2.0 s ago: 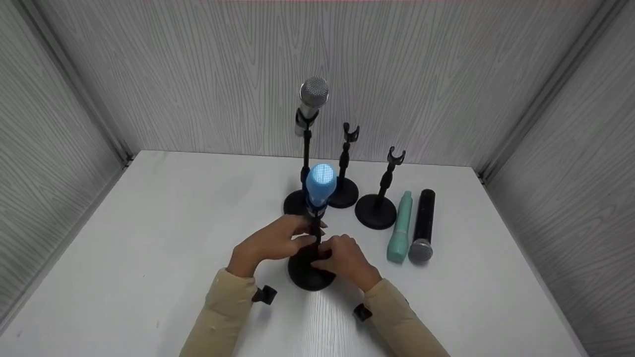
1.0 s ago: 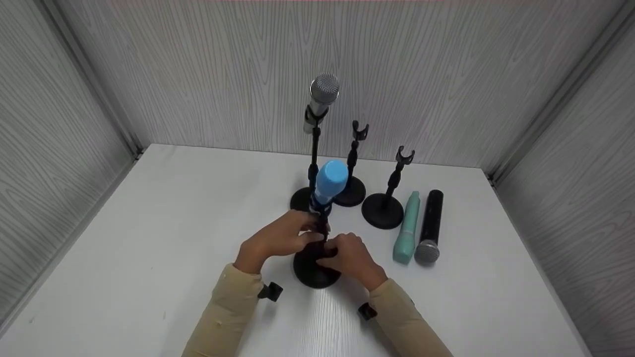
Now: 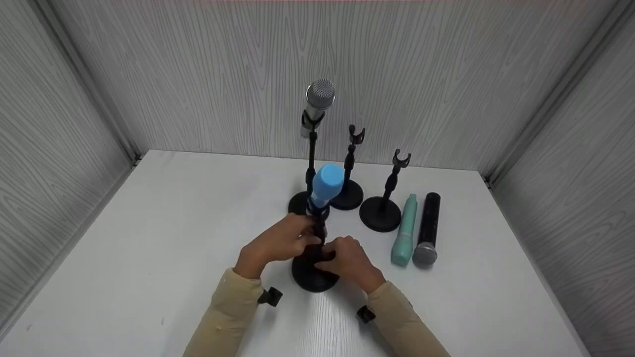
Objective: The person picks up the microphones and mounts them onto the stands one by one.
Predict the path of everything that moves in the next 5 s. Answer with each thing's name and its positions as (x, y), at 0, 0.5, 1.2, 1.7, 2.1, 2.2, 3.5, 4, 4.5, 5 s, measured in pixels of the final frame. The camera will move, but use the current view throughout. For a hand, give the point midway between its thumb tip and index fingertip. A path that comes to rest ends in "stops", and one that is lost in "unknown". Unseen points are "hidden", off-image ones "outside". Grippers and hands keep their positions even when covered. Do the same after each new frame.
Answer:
black stand with blue microphone: (319, 223) (320, 223) (320, 223) (320, 223) (320, 223) (320, 223) (320, 223) (321, 215) (322, 210) (322, 203)
left hand: (317, 234) (318, 232) (320, 233) (323, 231) (321, 230) (321, 230) (320, 228) (323, 220) (324, 214) (324, 209)

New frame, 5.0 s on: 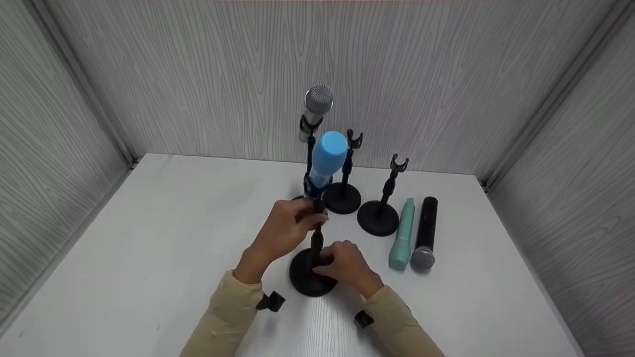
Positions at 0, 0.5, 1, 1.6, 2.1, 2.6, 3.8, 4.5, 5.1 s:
right hand: (311, 262) (311, 262) (311, 261) (313, 260) (312, 239) (307, 237) stops

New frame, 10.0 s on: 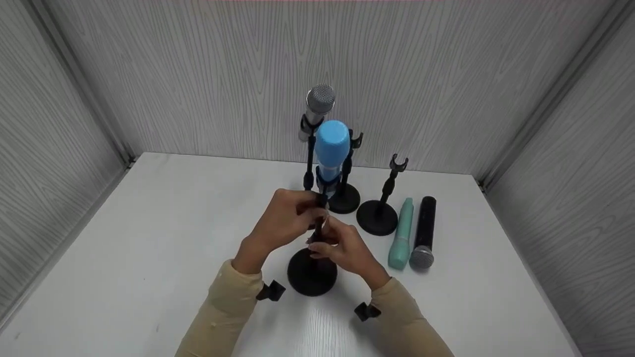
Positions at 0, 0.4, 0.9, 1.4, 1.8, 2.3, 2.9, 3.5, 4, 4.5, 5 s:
black stand with blue microphone: (321, 202) (321, 202) (323, 203) (323, 203) (323, 203) (322, 203) (298, 197) (281, 185) (267, 171) (259, 161) (257, 158)
left hand: (320, 208) (322, 208) (313, 232) (303, 252) (302, 260) (302, 264) (284, 260) (270, 251) (262, 239) (255, 226) (252, 223)
right hand: (309, 237) (310, 238) (319, 242) (320, 255) (320, 262) (318, 266) (298, 261) (287, 251) (279, 239) (274, 227) (273, 223)

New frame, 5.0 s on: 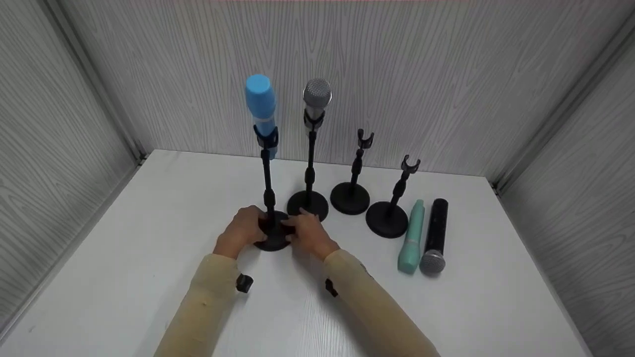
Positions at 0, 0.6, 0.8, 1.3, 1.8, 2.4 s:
black stand with blue microphone: (266, 157) (254, 147) stops
black stand with silver microphone: (312, 146) (300, 138) stops
left hand: (261, 222) (251, 214) (249, 213) (250, 215) (302, 203) (336, 192)
right hand: (281, 223) (271, 214) (270, 213) (272, 213) (338, 190) (348, 193)

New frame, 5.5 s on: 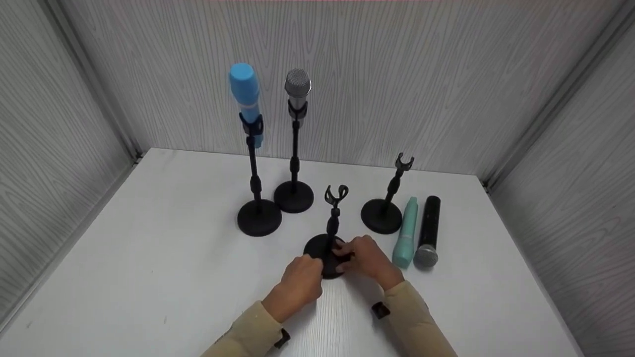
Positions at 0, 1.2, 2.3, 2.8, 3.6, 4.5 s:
mint green microphone: (406, 234) (406, 234) (406, 234) (406, 234) (402, 235) (389, 217)
left hand: (311, 275) (309, 252) stops
right hand: (331, 254) (325, 255) (325, 253) (373, 225) (398, 232) (384, 221)

